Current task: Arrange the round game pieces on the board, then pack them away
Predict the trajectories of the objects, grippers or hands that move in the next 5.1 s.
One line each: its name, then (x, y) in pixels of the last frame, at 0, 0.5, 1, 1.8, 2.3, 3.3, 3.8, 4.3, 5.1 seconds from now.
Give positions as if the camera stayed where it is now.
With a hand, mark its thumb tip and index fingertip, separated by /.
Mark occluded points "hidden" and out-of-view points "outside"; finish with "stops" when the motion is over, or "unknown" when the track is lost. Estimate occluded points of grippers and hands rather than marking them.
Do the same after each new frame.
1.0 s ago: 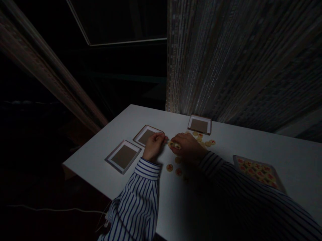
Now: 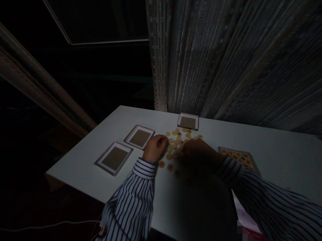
round wooden chess piece: hidden (181, 151) (182, 146) (184, 153) (199, 151) hidden hidden hidden hidden
round wooden chess piece, dark character: hidden hidden hidden hidden hidden (196, 147) (196, 145) (195, 149) (191, 154)
left hand: (166, 140)/(167, 139) (168, 143)/(169, 142) (177, 150)/(176, 145) (182, 160)/(183, 155) (181, 166)/(181, 162) (181, 166)/(180, 164) (182, 166)/(181, 165) (186, 158)/(185, 152) (191, 158)/(191, 152)
right hand: (184, 155)/(184, 153) (182, 158)/(181, 158) (185, 147)/(186, 151) (187, 150)/(188, 152) (200, 152)/(199, 151) (194, 149)/(195, 149) (199, 142)/(198, 144) (197, 144)/(197, 150) (193, 151)/(193, 154)

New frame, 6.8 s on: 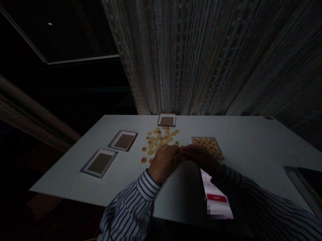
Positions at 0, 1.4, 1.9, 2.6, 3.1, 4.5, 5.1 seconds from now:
left hand: (180, 156)/(180, 153) (203, 151)/(205, 151) (205, 153)/(205, 155) (201, 152)/(205, 158) (202, 153)/(204, 153) (195, 153)/(197, 154) (195, 154)/(197, 154)
right hand: (180, 153)/(180, 154) (212, 154)/(207, 150) (209, 157)/(205, 153) stops

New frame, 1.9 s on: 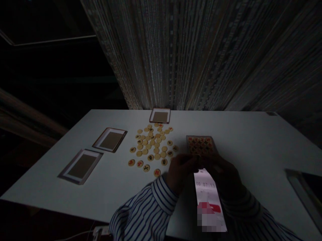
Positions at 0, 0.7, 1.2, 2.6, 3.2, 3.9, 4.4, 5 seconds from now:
left hand: (198, 158)/(199, 159) (195, 157)/(199, 162) (195, 158)/(198, 156) (188, 156)/(191, 156) stops

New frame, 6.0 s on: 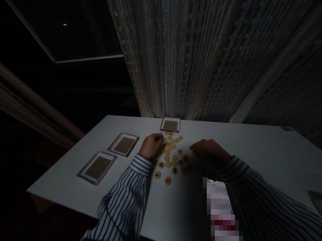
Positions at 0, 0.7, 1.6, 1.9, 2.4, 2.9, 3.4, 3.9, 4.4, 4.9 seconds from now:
round wooden chess piece, red character: hidden hidden (170, 136) (168, 132) (169, 132) (173, 134) (176, 138) (181, 141) hidden hidden
left hand: (163, 139)/(164, 137) (170, 143)/(168, 144) (171, 138)/(170, 138) (168, 131)/(169, 128) (167, 131)/(169, 129) (173, 133)/(174, 131) (177, 135)/(178, 132) (155, 136)/(156, 133) (156, 142)/(156, 138) (156, 143)/(158, 140)
right hand: (196, 151)/(191, 149) (185, 147)/(181, 143) (185, 145)/(181, 141) (185, 144)/(181, 140) (185, 144)/(180, 140) (181, 140)/(177, 135) (177, 140)/(175, 137) (181, 144)/(183, 145) (182, 146)/(182, 145) (174, 148)/(172, 146)

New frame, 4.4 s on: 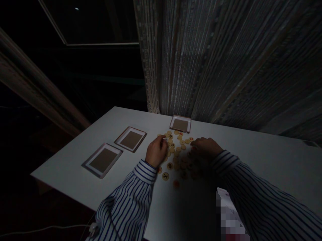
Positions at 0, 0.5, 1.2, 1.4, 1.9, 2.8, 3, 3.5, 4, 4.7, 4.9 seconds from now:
left hand: (166, 141)/(166, 137) (166, 143)/(168, 139) (172, 145)/(173, 140) (176, 149)/(176, 142) (178, 149)/(178, 143) (171, 142)/(172, 141) (163, 138)/(165, 137) (158, 137)/(160, 137) (159, 139)/(161, 137) (162, 141)/(164, 138) (164, 141)/(166, 138)
right hand: (193, 148)/(192, 148) (184, 150)/(181, 147) (181, 143)/(178, 142) (181, 144)/(178, 143) (179, 146)/(176, 145) (176, 146)/(173, 141) (178, 143)/(177, 139) (176, 143)/(177, 143) (182, 150)/(176, 146) (180, 149)/(178, 147) (178, 147)/(176, 146)

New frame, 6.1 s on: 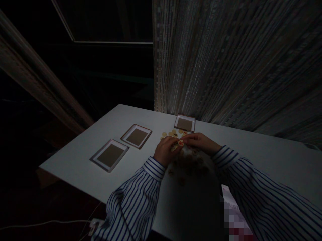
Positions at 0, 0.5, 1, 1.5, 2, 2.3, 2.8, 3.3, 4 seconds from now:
round wooden chess piece, red character: (181, 143) (181, 141) (180, 140) (183, 143) (185, 142) (187, 146) (188, 146) hidden hidden
left hand: (181, 147)/(181, 141) (181, 145)/(180, 140) (181, 144)/(179, 138) (182, 146)/(180, 141) (167, 137)/(167, 134) (163, 136)/(164, 134) (159, 142)/(160, 140) (164, 158)/(165, 153) (164, 158)/(165, 153)
right hand: (182, 142)/(179, 142) (182, 141)/(180, 140) (182, 144)/(177, 139) (183, 146)/(180, 142) (185, 144)/(185, 143) (186, 146)/(187, 145) (187, 147)/(187, 145) (186, 148)/(185, 145) (183, 149)/(182, 145)

